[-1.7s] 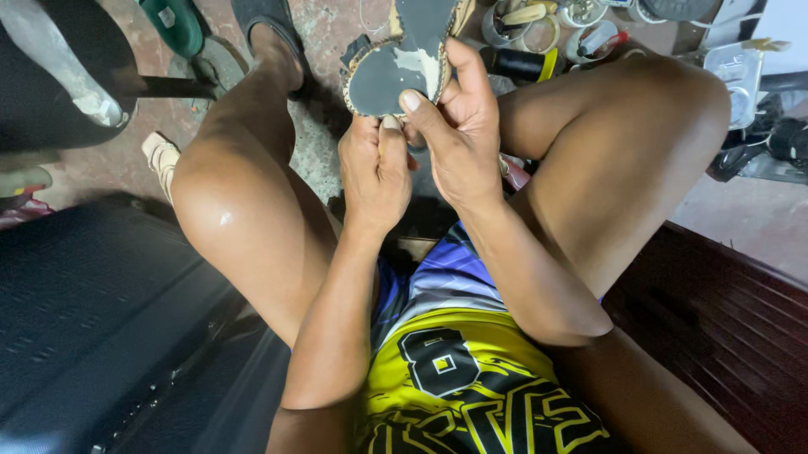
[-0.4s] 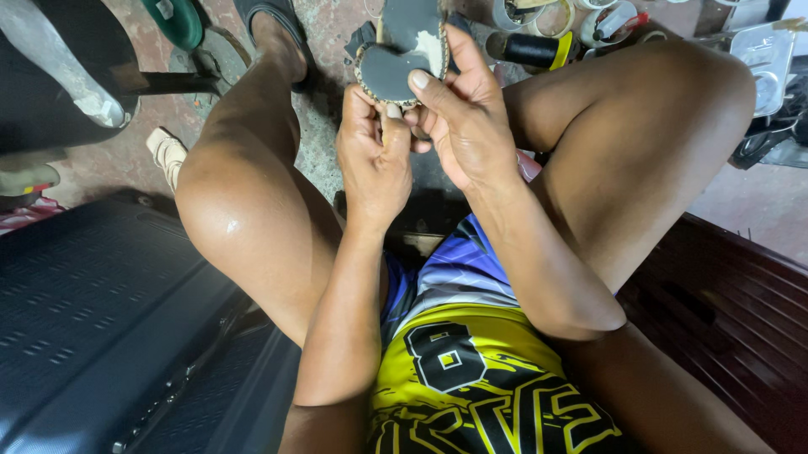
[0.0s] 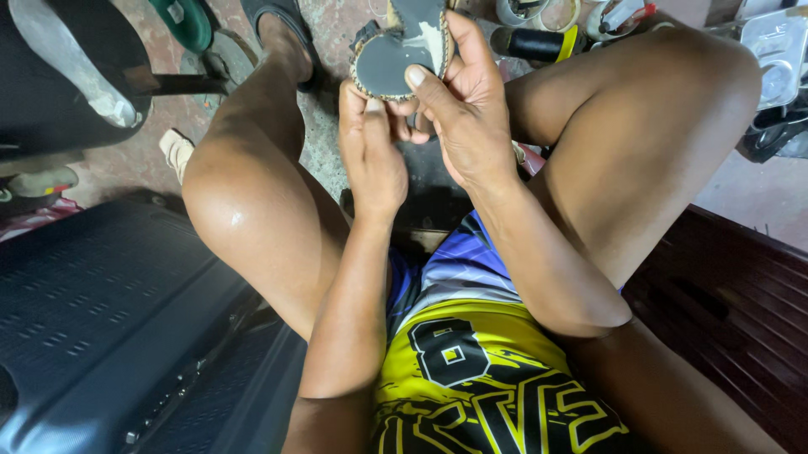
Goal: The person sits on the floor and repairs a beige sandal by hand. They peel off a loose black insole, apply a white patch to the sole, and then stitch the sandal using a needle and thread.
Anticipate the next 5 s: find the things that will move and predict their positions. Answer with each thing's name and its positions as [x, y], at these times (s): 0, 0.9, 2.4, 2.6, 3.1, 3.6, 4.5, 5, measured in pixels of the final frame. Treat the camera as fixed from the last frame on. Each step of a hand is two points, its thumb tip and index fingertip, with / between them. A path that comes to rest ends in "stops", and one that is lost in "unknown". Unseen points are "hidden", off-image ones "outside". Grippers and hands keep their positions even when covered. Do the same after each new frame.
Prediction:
beige sandal with worn black sole: [407, 45] [407, 46] [426, 19] [415, 44] [413, 40] [387, 55] [398, 64] [402, 70]
left hand: [372, 90]/[392, 86] [386, 94]/[399, 75] [358, 102]/[380, 95] [352, 101]/[355, 83] [354, 101]/[358, 96] [330, 91]/[340, 86] [367, 129]/[348, 114] [382, 105]/[370, 105]
right hand: [410, 70]/[426, 8] [413, 76]/[423, 13] [450, 59]/[443, 40] [439, 68]/[433, 48] [396, 93]/[421, 51] [385, 120]/[386, 75] [398, 98]/[392, 89] [393, 95]/[386, 78]

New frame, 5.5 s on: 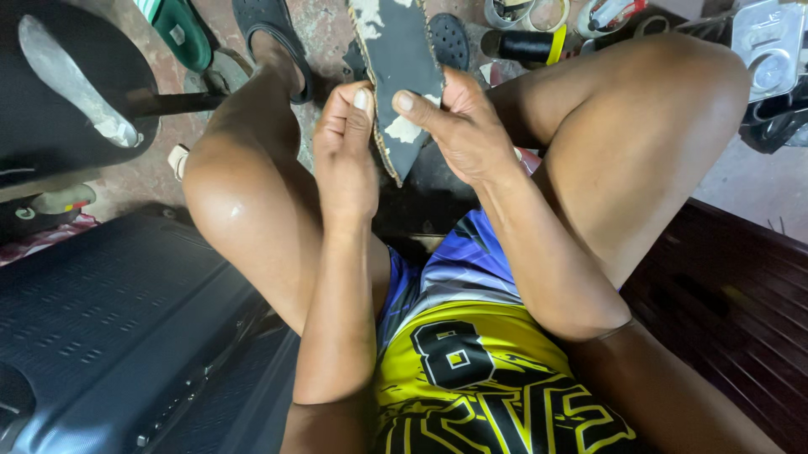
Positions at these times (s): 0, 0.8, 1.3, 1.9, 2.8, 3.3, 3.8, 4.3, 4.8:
beige sandal with worn black sole: [400, 73] [406, 65] [421, 56] [408, 60] [403, 70] [411, 69] [408, 71] [403, 73] [396, 75]
left hand: [360, 94]/[378, 106] [363, 67]/[393, 78] [395, 80]/[397, 82] [373, 81]/[386, 89] [368, 87]/[384, 87] [376, 94]/[383, 87] [387, 101]/[388, 98] [383, 104]/[380, 101] [376, 95]/[376, 103]
right hand: [393, 99]/[382, 78] [399, 99]/[390, 79] [422, 79]/[413, 57] [400, 77]/[392, 55] [404, 82]/[392, 61] [399, 82]/[394, 64] [406, 82]/[397, 64] [397, 86]/[391, 70] [392, 93]/[384, 75]

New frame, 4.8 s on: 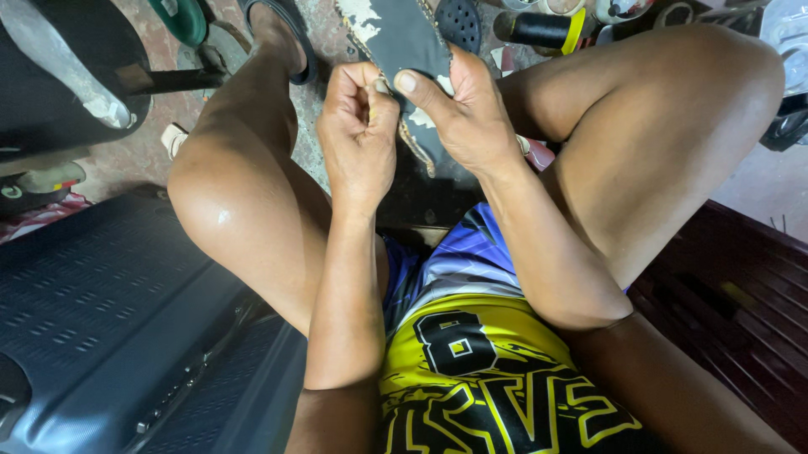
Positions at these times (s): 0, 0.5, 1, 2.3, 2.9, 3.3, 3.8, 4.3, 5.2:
beige sandal with worn black sole: [407, 61] [414, 61] [414, 65] [372, 85] [370, 98] [339, 100] [357, 112] [345, 101] [378, 112]
left hand: [386, 81]/[385, 90] [372, 80]/[384, 83] [327, 65]/[337, 68] [350, 82]/[327, 71] [347, 78]/[333, 41] [321, 78]/[309, 83] [327, 79]/[317, 100] [331, 79]/[316, 101] [376, 82]/[363, 67]
right hand: [403, 80]/[394, 60] [411, 74]/[402, 56] [417, 69]/[404, 54] [399, 98]/[402, 94] [413, 81]/[415, 90] [394, 117]/[393, 105] [394, 105]/[393, 113] [399, 101]/[395, 108] [432, 86]/[405, 74]

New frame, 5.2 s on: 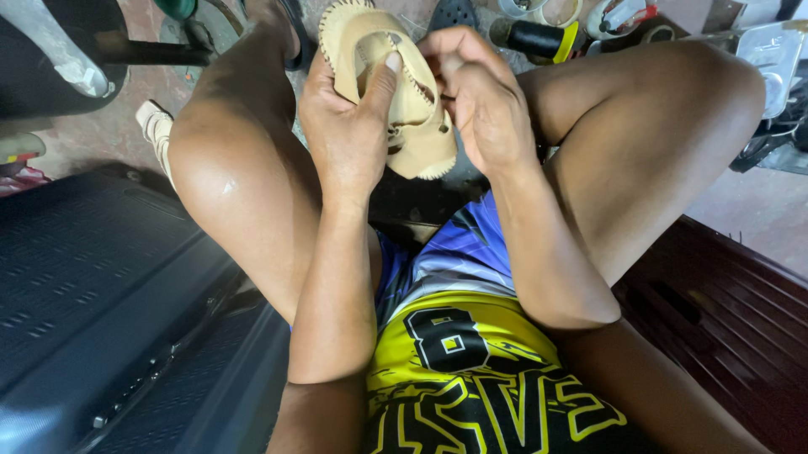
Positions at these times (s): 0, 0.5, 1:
beige sandal with worn black sole: [391, 91] [384, 92] [373, 88]
left hand: [393, 59]/[380, 42] [374, 54]/[355, 34] [356, 58]/[344, 46]
right hand: [450, 68]/[423, 54] [429, 100]/[418, 79] [418, 98]/[416, 89]

